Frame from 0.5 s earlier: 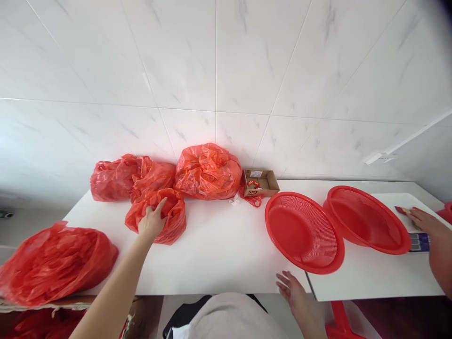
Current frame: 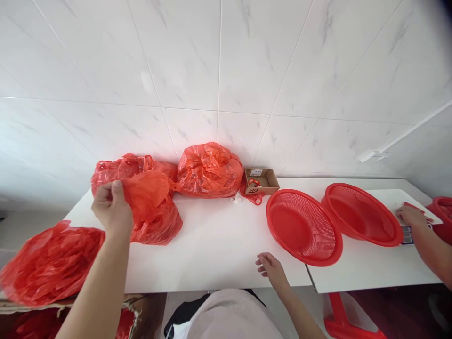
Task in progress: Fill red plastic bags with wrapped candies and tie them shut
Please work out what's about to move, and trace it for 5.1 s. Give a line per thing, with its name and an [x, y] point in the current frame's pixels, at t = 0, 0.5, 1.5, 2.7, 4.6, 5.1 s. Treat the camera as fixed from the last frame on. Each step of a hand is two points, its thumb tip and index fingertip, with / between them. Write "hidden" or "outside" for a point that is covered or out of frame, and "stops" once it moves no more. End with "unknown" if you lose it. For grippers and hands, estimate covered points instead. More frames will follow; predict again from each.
red plastic mesh basket: [304, 227] [304, 227] [304, 227] [304, 227] [313, 220] [348, 213]
red plastic mesh basket: [363, 215] [363, 215] [363, 215] [363, 215] [363, 209] [310, 247]
small red plastic bag: [145, 193] [202, 225] [222, 260] [237, 250] [254, 252] [254, 252]
left hand: [117, 183]/[122, 186] [160, 210]/[170, 209] [222, 242]/[223, 237] [208, 248]/[212, 227] [284, 239]/[281, 237] [234, 233]/[229, 229]
right hand: [258, 256]/[258, 260] [217, 241]/[214, 230] [229, 266]/[229, 272] [259, 253]/[257, 247] [386, 263]/[383, 255] [336, 310]/[334, 301]

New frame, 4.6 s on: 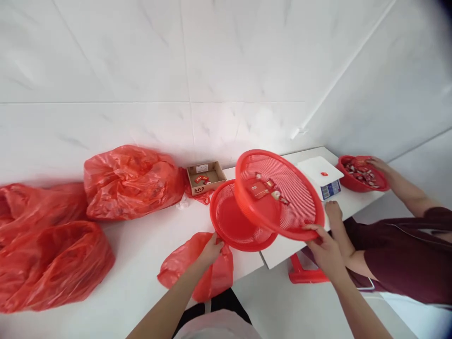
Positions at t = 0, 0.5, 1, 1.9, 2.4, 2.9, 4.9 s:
red plastic mesh basket: [239, 218] [268, 200] stops
red plastic mesh basket: [279, 194] [234, 252] [242, 232] stops
small red plastic bag: [196, 267] [196, 267] [196, 267] [150, 307] [151, 309] [161, 290] [162, 274]
flat red candy packet: [259, 190] [259, 190] [259, 190] [232, 223] hidden hidden [180, 262]
left hand: [226, 239]/[226, 236] [164, 259]/[165, 251] [133, 283]/[135, 262] [72, 320]/[98, 291] [80, 321]/[110, 289] [92, 297]/[111, 273] [90, 295]/[102, 275]
right hand: [303, 236]/[302, 228] [267, 303]/[266, 293] [252, 275]/[254, 264] [232, 227]/[232, 214] unknown

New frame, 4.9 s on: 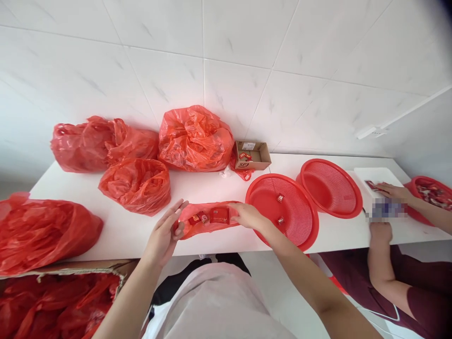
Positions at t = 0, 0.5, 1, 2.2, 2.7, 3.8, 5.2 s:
small red plastic bag: [208, 219] [214, 223] [212, 223] [204, 226] [204, 239] [190, 243] [202, 231]
left hand: [182, 209]/[184, 200] [195, 215]/[192, 208] [187, 227]/[175, 215] [169, 220]/[173, 224] [186, 239]/[192, 231] unknown

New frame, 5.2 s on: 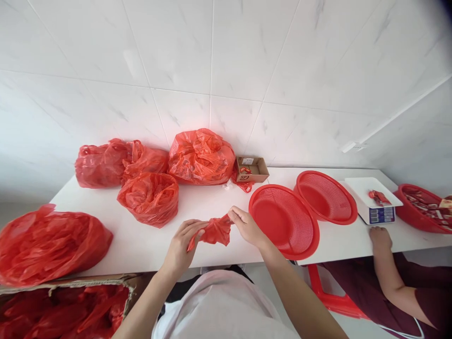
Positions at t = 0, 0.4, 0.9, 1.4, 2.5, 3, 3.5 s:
small red plastic bag: [214, 231] [218, 226] [222, 231] [221, 243] [219, 232] [219, 254] [215, 238]
left hand: [202, 233]/[210, 226] [202, 238]/[213, 237] [218, 245]/[221, 260] [219, 227]/[220, 223] [223, 239]/[219, 239] [215, 230]/[214, 226] [217, 229]/[219, 231]
right hand: [229, 211]/[233, 222] [235, 197]/[235, 206] [236, 202]/[238, 210] [222, 217]/[225, 224] [228, 240]/[221, 232] [221, 237]/[222, 237] [221, 234]/[221, 233]

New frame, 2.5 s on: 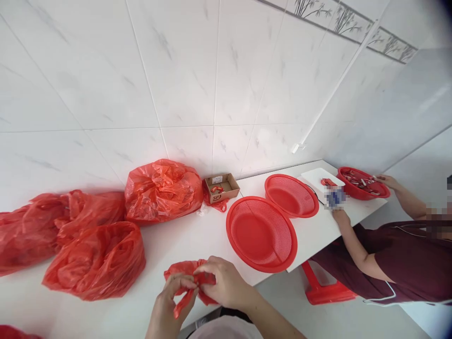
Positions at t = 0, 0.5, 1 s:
small red plastic bag: [192, 280] [195, 309] [187, 290]
left hand: [197, 287]/[194, 289] [188, 277]/[187, 272] [188, 278]/[192, 277]
right hand: [204, 285]/[195, 278] [194, 286]/[196, 285] [193, 282]/[193, 281]

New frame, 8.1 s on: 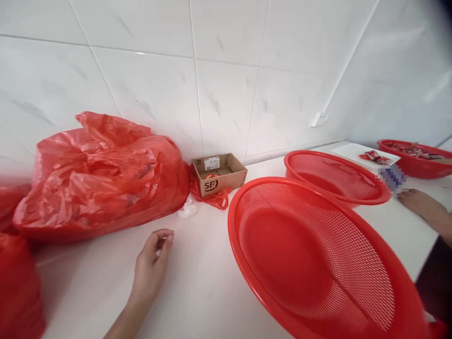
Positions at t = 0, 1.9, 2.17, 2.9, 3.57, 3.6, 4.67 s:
small red plastic bag: hidden outside hidden outside outside outside [89, 234]
red bag stuffed with plastic bags: [18, 287] [18, 287] outside outside outside outside hidden
left hand: [172, 239]/[171, 238] outside unknown

